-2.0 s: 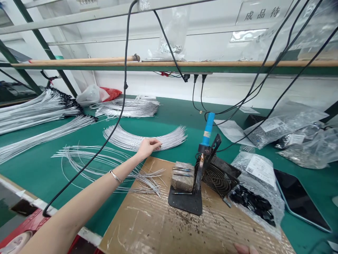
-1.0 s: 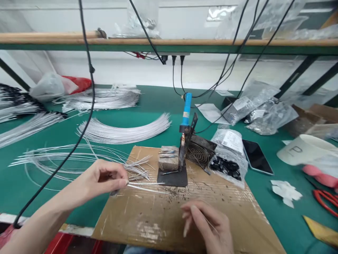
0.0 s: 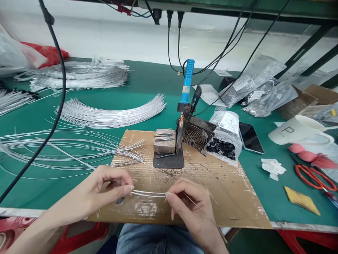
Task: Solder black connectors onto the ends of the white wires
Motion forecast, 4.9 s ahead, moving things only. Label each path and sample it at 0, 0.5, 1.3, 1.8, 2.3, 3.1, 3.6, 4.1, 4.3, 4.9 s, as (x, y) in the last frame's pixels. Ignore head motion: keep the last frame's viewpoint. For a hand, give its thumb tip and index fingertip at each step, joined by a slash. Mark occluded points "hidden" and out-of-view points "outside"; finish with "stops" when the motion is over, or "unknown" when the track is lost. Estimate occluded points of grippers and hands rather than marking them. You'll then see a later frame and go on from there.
pair of white wires: (93, 168) (108, 167) (117, 160) (117, 160) (116, 160) stops
thin solder wire: (203, 213) (202, 208) (198, 190) (197, 187) (195, 184) (195, 185) (195, 184) (195, 185) (195, 187) (196, 188)
left hand: (134, 186)/(127, 200) (171, 185)/(167, 198) (173, 175)/(172, 182) (169, 176)/(167, 184) (170, 178)/(167, 188) (168, 177)/(167, 186) (168, 175)/(168, 184) stops
right hand: (166, 192)/(167, 206) (177, 187)/(175, 203) (177, 178)/(172, 177) (177, 174)/(172, 179) (177, 177)/(174, 185) (178, 174)/(173, 178) (178, 174)/(173, 178) (180, 172)/(172, 176) (178, 173)/(172, 175) (176, 175)/(173, 178)

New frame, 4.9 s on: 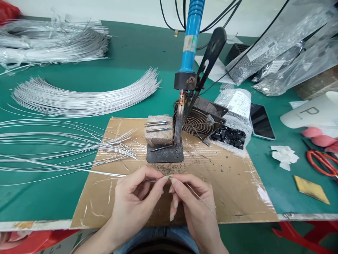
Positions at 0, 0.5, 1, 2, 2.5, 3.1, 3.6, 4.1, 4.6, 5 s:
pair of white wires: (82, 169) (83, 169) (83, 170) (83, 170) (93, 173) (75, 179) (69, 187) (63, 186) (74, 183) (77, 174)
small black connector: hidden hidden hidden hidden hidden (207, 143) (211, 142) (212, 146) (213, 149) (214, 153)
thin solder wire: (200, 198) (202, 194) (199, 199) (199, 201) (244, 184) (230, 169) hidden hidden hidden (244, 174)
left hand: (162, 177)/(162, 185) (163, 179)/(163, 187) (162, 177)/(163, 186) (162, 178)/(163, 185) (160, 179)/(160, 183) (162, 180)/(164, 181) (168, 175)/(164, 174) (173, 178)/(169, 164) (171, 180)/(168, 174) (163, 176)/(166, 180)
right hand: (174, 180)/(169, 181) (176, 181)/(172, 185) (176, 180)/(170, 182) (176, 180)/(169, 184) (226, 161)/(206, 163) (211, 147)/(209, 150) (211, 143)/(214, 139) (209, 143)/(212, 136) (214, 152)/(214, 154) (216, 153)/(216, 155)

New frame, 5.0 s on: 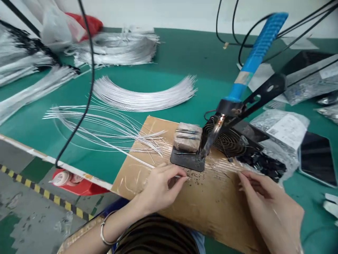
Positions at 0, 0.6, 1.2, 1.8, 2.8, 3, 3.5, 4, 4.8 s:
pair of white wires: (126, 153) (141, 151) (145, 149) (145, 148) (146, 149) (146, 149) (147, 151) (148, 148) (150, 149)
small black connector: (239, 174) (209, 180) (204, 177) (204, 175) (203, 175) (203, 175) (203, 174) (203, 175) (201, 177)
thin solder wire: (272, 208) (239, 205) (231, 201) (232, 199) (232, 200) stops
left hand: (184, 177)/(186, 181) (186, 171)/(186, 173) (188, 170)/(188, 172) (189, 170)/(189, 173) (191, 171)/(192, 175) (191, 172)/(191, 175) (194, 173)/(194, 177) (191, 174)/(193, 181) (195, 175)/(196, 181)
right hand: (242, 174)/(241, 176) (210, 178)/(208, 178) (205, 175)/(202, 176) (205, 174)/(203, 172) (206, 173)/(202, 173) (205, 173)/(202, 174) (205, 174)/(203, 173) (206, 174)/(203, 174) (203, 175)/(200, 175)

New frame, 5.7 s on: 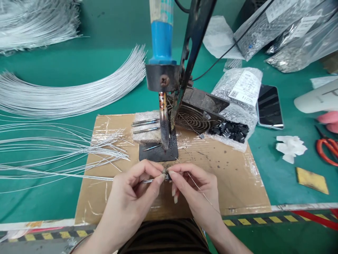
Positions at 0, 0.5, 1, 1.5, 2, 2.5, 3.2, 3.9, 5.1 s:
pair of white wires: (80, 176) (80, 175) (80, 175) (78, 173) (80, 167) (78, 164) (76, 164) (74, 164) hidden
small black connector: (168, 176) (169, 170) (168, 167) (168, 162) (168, 156) (167, 154) (167, 154) (168, 154) hidden
thin solder wire: (201, 191) (209, 206) (198, 191) (193, 196) (194, 189) (194, 185) (196, 187) (196, 186) hidden
left hand: (165, 176)/(164, 186) (164, 170)/(164, 178) (162, 167)/(161, 174) (163, 163)/(162, 169) (164, 157)/(163, 163) (164, 154)/(161, 158) stops
right hand: (170, 172)/(167, 174) (192, 172)/(180, 152) (187, 174)/(185, 182) (178, 177)/(182, 186) (177, 170)/(181, 180) (176, 165)/(180, 175) (177, 166)/(181, 176) (176, 166)/(181, 177) outside

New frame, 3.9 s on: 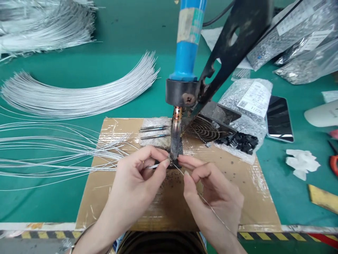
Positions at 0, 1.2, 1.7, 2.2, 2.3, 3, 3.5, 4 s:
pair of white wires: (84, 169) hidden hidden (96, 176) (96, 176) (93, 175) (91, 176) (90, 178)
small black connector: (175, 163) hidden hidden (168, 172) (169, 172) (169, 175) stops
red-handled scissors: (334, 162) (334, 162) outside (297, 186) (247, 187) (207, 183) (207, 182) (206, 180)
thin solder wire: (204, 200) hidden hidden hidden outside (267, 220) stops
right hand: (183, 176)/(189, 189) outside outside (304, 193)/(305, 187) (260, 193)/(256, 188) (212, 185)/(209, 180) (213, 184)/(209, 181) (212, 183)/(208, 178)

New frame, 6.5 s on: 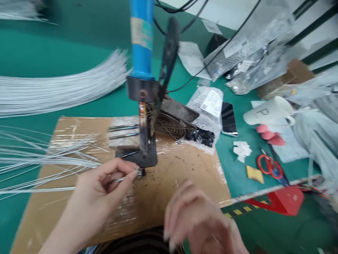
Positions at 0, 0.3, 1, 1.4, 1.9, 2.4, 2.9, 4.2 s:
pair of white wires: (58, 189) (33, 193) (39, 188) (38, 183) (34, 181) (32, 178) (31, 178) (27, 179)
small black connector: (143, 172) (141, 172) (146, 168) (146, 164) (145, 161) stops
thin solder wire: hidden hidden (174, 199) (171, 193) (170, 191) (171, 190) (173, 193) (173, 194)
left hand: (139, 174)/(135, 176) (137, 172)/(135, 179) (141, 169)/(140, 175) (142, 166)/(139, 173) (141, 162)/(139, 169) stops
right hand: (212, 223)/(162, 221) (174, 182)/(167, 166) (159, 178)/(161, 191) (156, 174)/(160, 188) (156, 172)/(160, 186) stops

